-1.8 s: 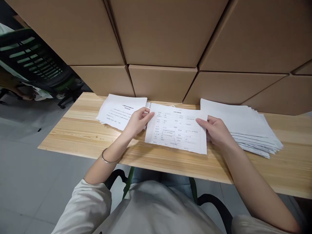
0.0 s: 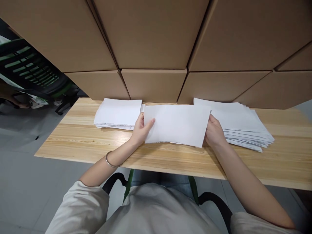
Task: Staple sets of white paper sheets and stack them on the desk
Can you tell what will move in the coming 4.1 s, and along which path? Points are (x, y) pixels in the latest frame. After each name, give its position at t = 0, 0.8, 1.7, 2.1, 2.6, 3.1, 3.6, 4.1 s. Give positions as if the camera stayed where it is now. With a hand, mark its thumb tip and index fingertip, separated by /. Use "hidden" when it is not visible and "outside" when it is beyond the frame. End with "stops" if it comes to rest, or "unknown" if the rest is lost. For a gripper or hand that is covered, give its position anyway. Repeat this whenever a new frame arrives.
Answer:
white paper set with printed form: (176, 125) (178, 125) (175, 130) (174, 147) (172, 143) (169, 139) stops
left hand: (155, 119)/(150, 117) (155, 119)/(155, 123) (155, 116)/(157, 121) (159, 123)/(157, 131) (151, 128)/(152, 122) (148, 125)/(150, 118) stops
right hand: (197, 115)/(193, 113) (193, 121)/(195, 121) (190, 120)/(192, 122) (187, 129)/(186, 129) (184, 130)/(183, 127) (184, 125)/(180, 125) (163, 120)/(151, 114) (160, 118)/(153, 113)

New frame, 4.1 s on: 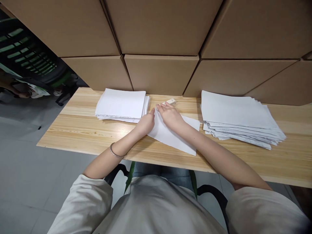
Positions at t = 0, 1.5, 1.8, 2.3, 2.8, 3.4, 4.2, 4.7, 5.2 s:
white paper set with printed form: (174, 133) (228, 106) (228, 107) (232, 108) stops
white paper set with sparse print: hidden (120, 103) (120, 103) (120, 103) (118, 103) (180, 101) (175, 128) (175, 122) (187, 113)
left hand: (152, 116)/(153, 109) (143, 103)/(145, 105) (142, 104)/(141, 105) (143, 110)/(136, 107) (135, 106)/(137, 109) (146, 101)/(147, 107) (135, 107)/(136, 107) (140, 99)/(141, 100) (153, 107)/(149, 111)
right hand: (165, 112)/(156, 106) (229, 119)/(216, 109) (228, 119)/(216, 112) (216, 115)/(210, 107) (175, 119)/(169, 112) (190, 111)/(186, 106) (189, 120)/(187, 125) (189, 122)/(186, 124) (212, 110)/(209, 104)

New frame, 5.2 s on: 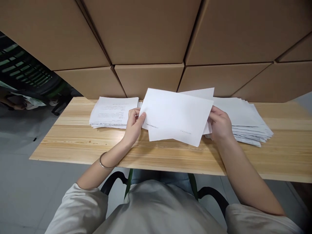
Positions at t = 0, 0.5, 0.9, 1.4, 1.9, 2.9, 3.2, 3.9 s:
white paper set with sparse print: (176, 117) (174, 111) (171, 120) (172, 121) (172, 118) (165, 137) (167, 136) (167, 134)
left hand: (144, 113)/(141, 117) (148, 115)/(141, 112) (152, 117)/(146, 107) (151, 116)/(150, 111) (152, 118)/(150, 110) (144, 123)/(144, 114) (148, 121)/(147, 113) (150, 119)/(149, 112)
right hand: (201, 113)/(198, 107) (191, 117)/(194, 113) (188, 123)/(188, 108) (188, 119)/(190, 120) (186, 120)/(189, 118) (179, 127)/(178, 120) (187, 122)/(188, 115) (156, 120)/(150, 112)

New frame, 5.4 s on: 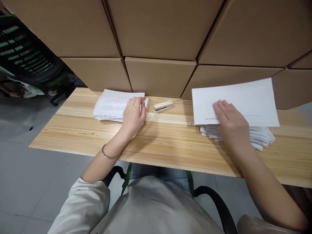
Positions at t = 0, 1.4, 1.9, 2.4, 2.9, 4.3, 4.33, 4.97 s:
white paper set with sparse print: (234, 104) (227, 112) stops
white paper set with dense text: (118, 105) (119, 102) (178, 102) (178, 115) (179, 116) (179, 113) (179, 113) (178, 119)
left hand: (143, 103)/(146, 101) (136, 102)/(138, 106) (144, 98)/(148, 106) (143, 109)/(139, 105) (137, 107)/(137, 109) (156, 108)/(152, 105) (156, 108)/(152, 105) (155, 108)/(156, 110)
right hand: (223, 118)/(212, 103) (174, 122)/(168, 121) (190, 108)/(187, 107) (191, 116)/(187, 116) (191, 116)/(187, 117) (191, 117)/(190, 112) (190, 116)/(189, 112) (193, 113)/(194, 118)

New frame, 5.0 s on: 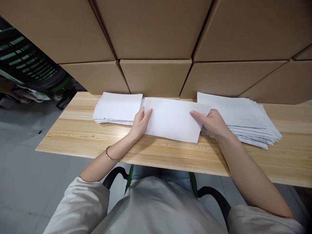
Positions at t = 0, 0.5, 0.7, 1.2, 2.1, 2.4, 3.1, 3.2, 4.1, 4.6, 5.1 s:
white paper set with dense text: (174, 120) (172, 120) (172, 120) (171, 135) (169, 129) (169, 129) (168, 135) (167, 139) (202, 103) (223, 109) (223, 111)
left hand: (151, 109)/(153, 111) (150, 108)/(151, 111) (150, 109)/(152, 114) (150, 119)/(150, 116) (150, 115)/(153, 109) (151, 116)/(154, 109) (151, 119)/(153, 112) (150, 120)/(153, 113) (146, 110)/(145, 98) (140, 106)/(142, 102) (141, 111)/(136, 109)
right hand: (190, 112)/(192, 118) (189, 114)/(190, 118) (188, 116)/(189, 117) (184, 120)/(182, 118) (163, 117)/(152, 107) (159, 115)/(151, 108) (164, 114)/(154, 105) (164, 117)/(156, 108) (212, 120)/(204, 110) (225, 120)/(212, 111) (194, 116)/(191, 107)

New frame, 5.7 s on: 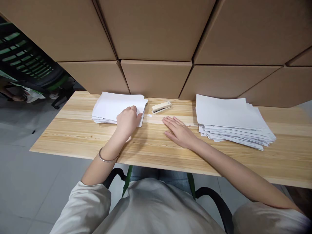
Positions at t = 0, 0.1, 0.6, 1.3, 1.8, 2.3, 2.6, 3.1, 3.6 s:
white paper set with small dots: (119, 107) (121, 107) (130, 115) (138, 120) (146, 119) (173, 108) (177, 108) (178, 116) (176, 120)
left hand: (140, 113)/(136, 110) (139, 114)/(136, 109) (127, 106)/(130, 104) (121, 106)/(121, 105) (119, 98)/(116, 94) (143, 106)/(147, 104) (155, 116)/(153, 106) (158, 116)/(158, 116) (157, 115)/(158, 115)
right hand: (165, 132)/(161, 122) (162, 130)/(159, 125) (141, 118)/(146, 124) (152, 118)/(151, 121) (160, 115)/(161, 117) (194, 112)/(194, 111) (193, 115)/(194, 111) (190, 115)/(188, 113) (189, 117)/(191, 115)

